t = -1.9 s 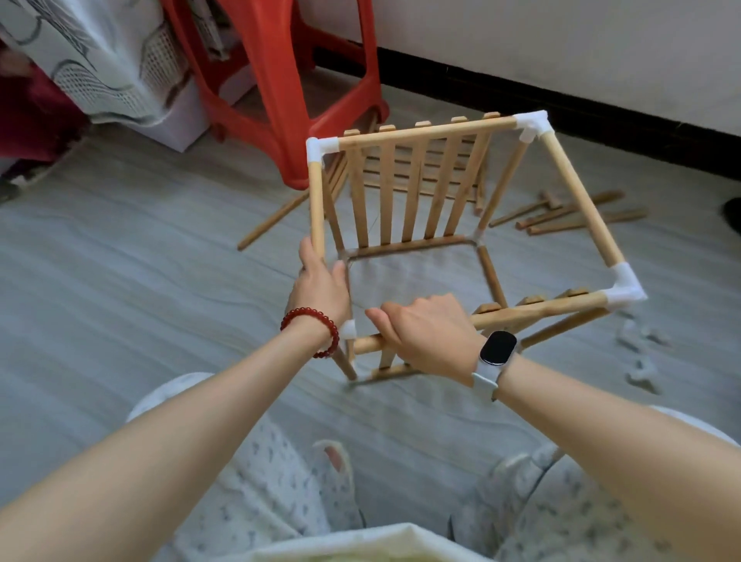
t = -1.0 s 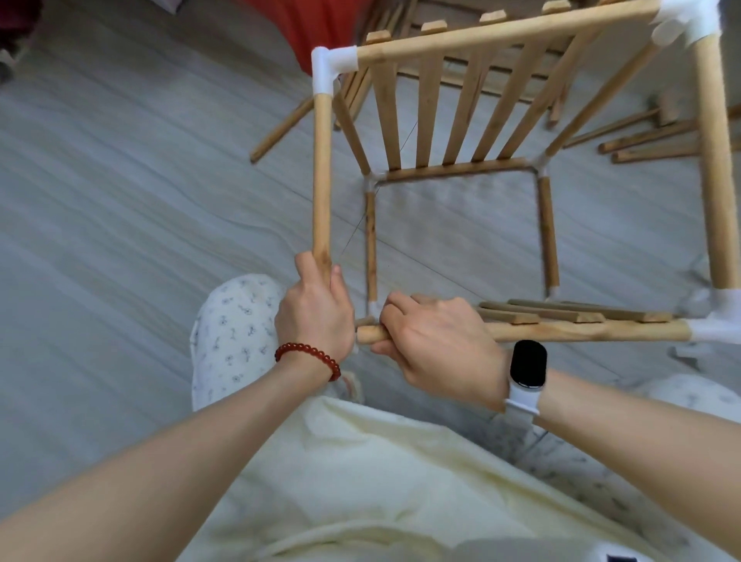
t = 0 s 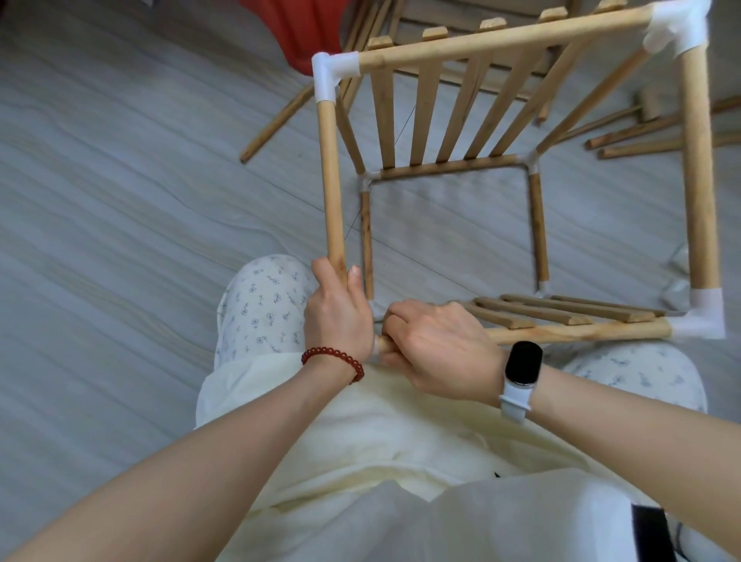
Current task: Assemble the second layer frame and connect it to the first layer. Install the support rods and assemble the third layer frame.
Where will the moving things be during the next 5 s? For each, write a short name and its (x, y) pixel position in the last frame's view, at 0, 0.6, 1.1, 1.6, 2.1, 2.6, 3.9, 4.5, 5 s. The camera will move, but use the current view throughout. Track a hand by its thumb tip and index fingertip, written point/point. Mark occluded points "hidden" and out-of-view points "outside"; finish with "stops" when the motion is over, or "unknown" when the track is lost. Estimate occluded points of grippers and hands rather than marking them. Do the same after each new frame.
wooden slatted rack frame: (504, 191) (504, 155) (497, 163) (489, 158) (487, 185) (460, 127) (471, 170) stops
round wooden rod: hidden hidden hidden hidden hidden hidden hidden (311, 61) (342, 49)
round wooden rod: hidden hidden hidden hidden hidden hidden hidden (301, 63) (333, 55)
round wooden rod: hidden hidden hidden hidden hidden hidden hidden (320, 62) (347, 46)
left hand: (351, 263)/(339, 275) (349, 258)/(338, 268) (345, 258)/(344, 267) (359, 272)/(313, 229) (399, 299)/(405, 266) (348, 240)/(353, 255) (88, 204)/(118, 188) (221, 135)/(222, 122) (265, 147)/(256, 128)
right hand: (389, 360)/(404, 342) (385, 340)/(386, 317) (405, 340)/(428, 318) (444, 321)/(434, 307) (514, 252)/(493, 211) (428, 317)/(423, 302) (317, 223)/(310, 214) (276, 112)/(281, 88) (325, 92)/(339, 63)

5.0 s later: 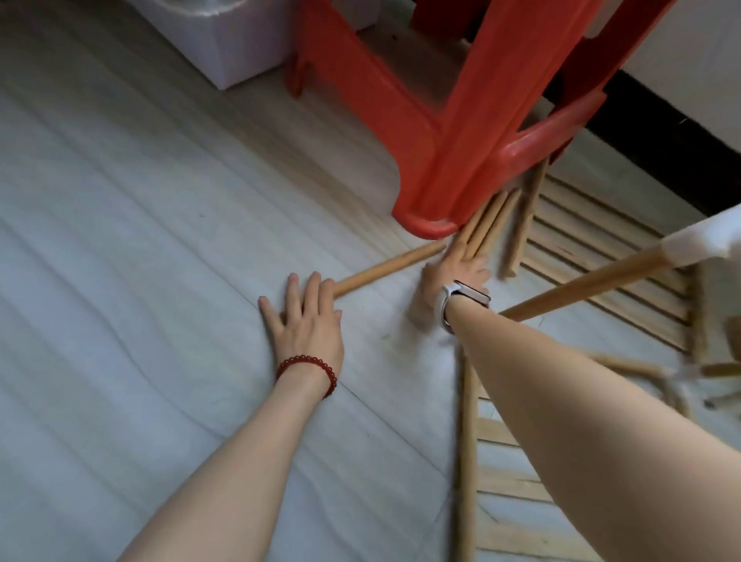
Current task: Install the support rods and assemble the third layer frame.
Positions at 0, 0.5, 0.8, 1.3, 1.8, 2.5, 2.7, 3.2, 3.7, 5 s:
round wooden rod: (368, 276) (276, 339) (247, 439) outside hidden hidden hidden hidden hidden hidden
round wooden rod: (486, 224) (465, 288) (418, 393) outside hidden hidden hidden hidden hidden hidden
round wooden rod: (470, 226) (457, 285) (405, 411) hidden hidden hidden hidden hidden hidden hidden
round wooden rod: (499, 224) (475, 282) (413, 403) outside hidden hidden hidden hidden hidden hidden
left hand: (331, 307)/(324, 275) (239, 395)/(228, 388) (216, 474)/(207, 471) outside unknown
right hand: (438, 261)/(464, 234) (406, 340)/(438, 300) (386, 477)/(409, 403) outside/(349, 534) unknown

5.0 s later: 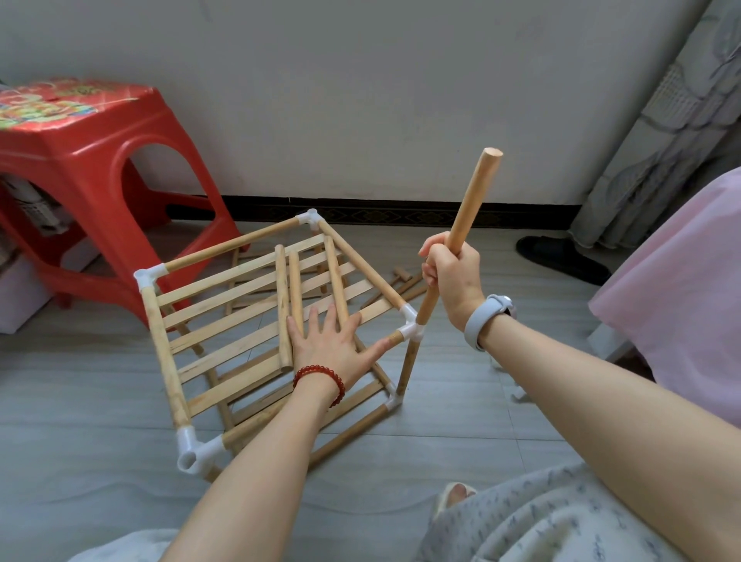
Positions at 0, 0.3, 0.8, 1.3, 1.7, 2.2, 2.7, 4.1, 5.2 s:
wooden slatted rack frame: (278, 342) (278, 342) (278, 342) (278, 342) (278, 342) (278, 342) (288, 338) (366, 314) (366, 314)
round wooden rod: (457, 235) (443, 235) (445, 243) (423, 245) (431, 245) (434, 250) (452, 146) stops
round wooden rod: (296, 295) (296, 295) (296, 295) (296, 295) (296, 295) (296, 295) (296, 295) (389, 257) (536, 267)
round wooden rod: (282, 307) (282, 307) (282, 307) (282, 307) (282, 307) (282, 307) (155, 342) (351, 344) (351, 344)
left hand: (391, 334)/(359, 306) (391, 333)/(360, 306) (394, 340)/(361, 309) (392, 333)/(359, 306) (390, 331)/(358, 304) (374, 343)/(350, 300) (224, 392)/(223, 366) (375, 389)/(353, 319) (403, 357)/(382, 313)
right hand: (432, 257)/(423, 254) (421, 260)/(413, 259) (427, 264)/(431, 262) (413, 288)/(413, 288) (417, 284)/(409, 265) (418, 298)/(421, 305) (300, 395)/(270, 380) (436, 300)/(426, 290) (497, 319)/(495, 313)

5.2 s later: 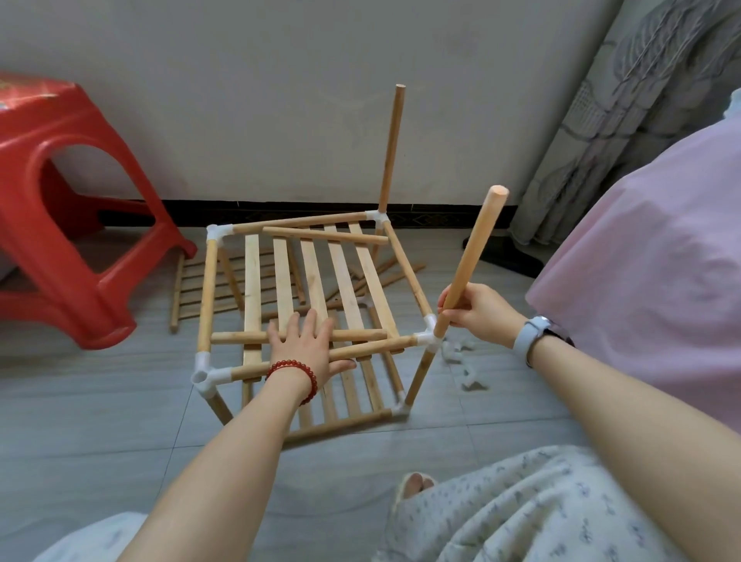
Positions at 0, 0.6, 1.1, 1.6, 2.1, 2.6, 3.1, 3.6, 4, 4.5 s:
wooden slatted rack frame: (313, 313) (313, 313) (313, 313) (313, 313) (313, 313) (313, 313) (313, 313) (313, 313) (313, 313) (354, 323)
round wooden rod: (299, 336) (299, 336) (299, 336) (331, 348) (135, 268) (96, 316) (150, 300) (107, 315) (114, 318) (457, 340)
left hand: (354, 355)/(332, 313) (360, 357)/(329, 314) (357, 357)/(331, 315) (322, 342)/(329, 333) (170, 272)/(164, 260) (158, 304)/(134, 299) (195, 299)/(191, 305) (169, 322)/(166, 319) (173, 323)/(169, 322) (308, 352)/(305, 321)
right hand: (440, 312)/(437, 306) (438, 287)/(437, 277) (454, 286)/(448, 284) (420, 349)/(424, 345) (263, 355)/(254, 324) (267, 383)/(238, 349) (283, 385)/(252, 347) (287, 387)/(255, 352) (288, 364)/(277, 362) (402, 358)/(393, 363)

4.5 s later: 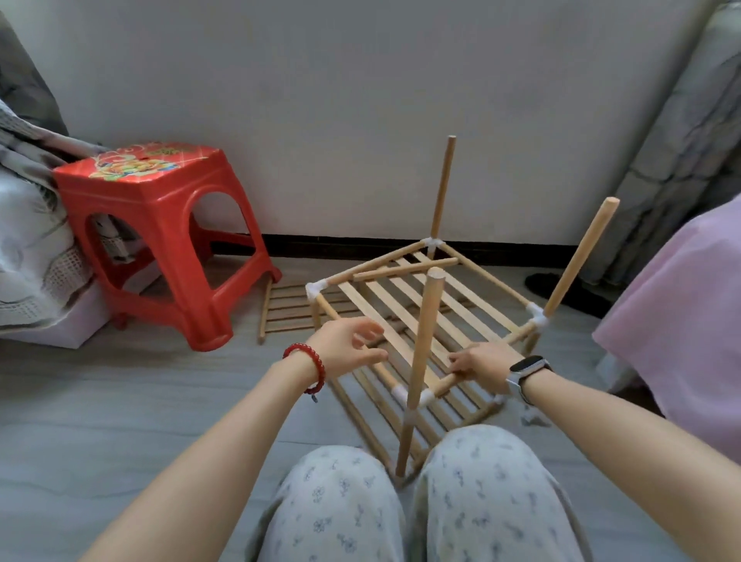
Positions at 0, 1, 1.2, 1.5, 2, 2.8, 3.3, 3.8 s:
wooden slatted rack frame: (423, 336) (435, 324) (435, 323) (424, 330) (397, 338) (388, 355) (379, 313) (385, 309)
round wooden rod: (405, 269) (405, 269) (405, 269) (383, 273) (323, 293) (293, 314) (338, 286) (331, 271)
left hand: (387, 351)/(384, 329) (328, 291)/(332, 286) (333, 295)/(331, 279) (323, 307)/(330, 297) (296, 344)/(290, 338) (294, 378)/(290, 390) (302, 329)/(301, 341) (291, 338)/(293, 335)
right hand: (464, 372)/(455, 377) (372, 289)/(371, 293) (371, 293)/(379, 273) (358, 307)/(361, 290) (316, 337)/(314, 328) (316, 356)/(308, 350) (361, 296)/(353, 289) (327, 338)/(330, 323)

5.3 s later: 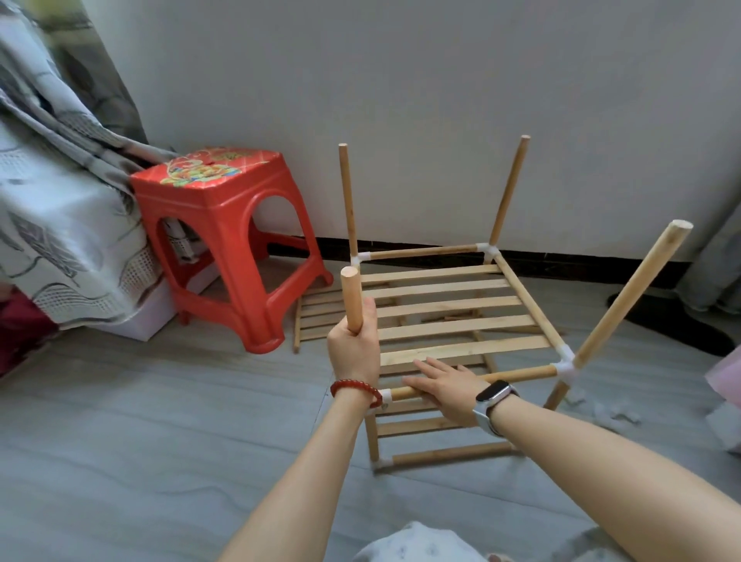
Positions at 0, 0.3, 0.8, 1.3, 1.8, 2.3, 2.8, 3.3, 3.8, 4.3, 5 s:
round wooden rod: (355, 324) (360, 323) (329, 310) stops
white plastic corner connector: (623, 414) hidden hidden hidden (614, 451) (650, 377) outside outside (718, 225) (707, 230) (714, 242)
left hand: (371, 297)/(372, 337) (377, 302)/(374, 342) (377, 415)/(359, 413) (590, 379)/(567, 324) (582, 329)/(555, 310) (581, 365)/(556, 347) (636, 314)/(632, 301) (635, 299)/(639, 284) (635, 304)/(643, 288) (629, 302)/(640, 288) (624, 309)/(633, 307)
right hand: (428, 394)/(399, 375) (428, 391)/(402, 377) (470, 380)/(457, 376) (618, 453)/(605, 449) (603, 466)/(600, 457) (605, 393)/(613, 382) (692, 273)/(698, 242) (722, 218)/(721, 204) (702, 223)/(681, 214) (652, 233)/(648, 217) (656, 223)/(635, 239)

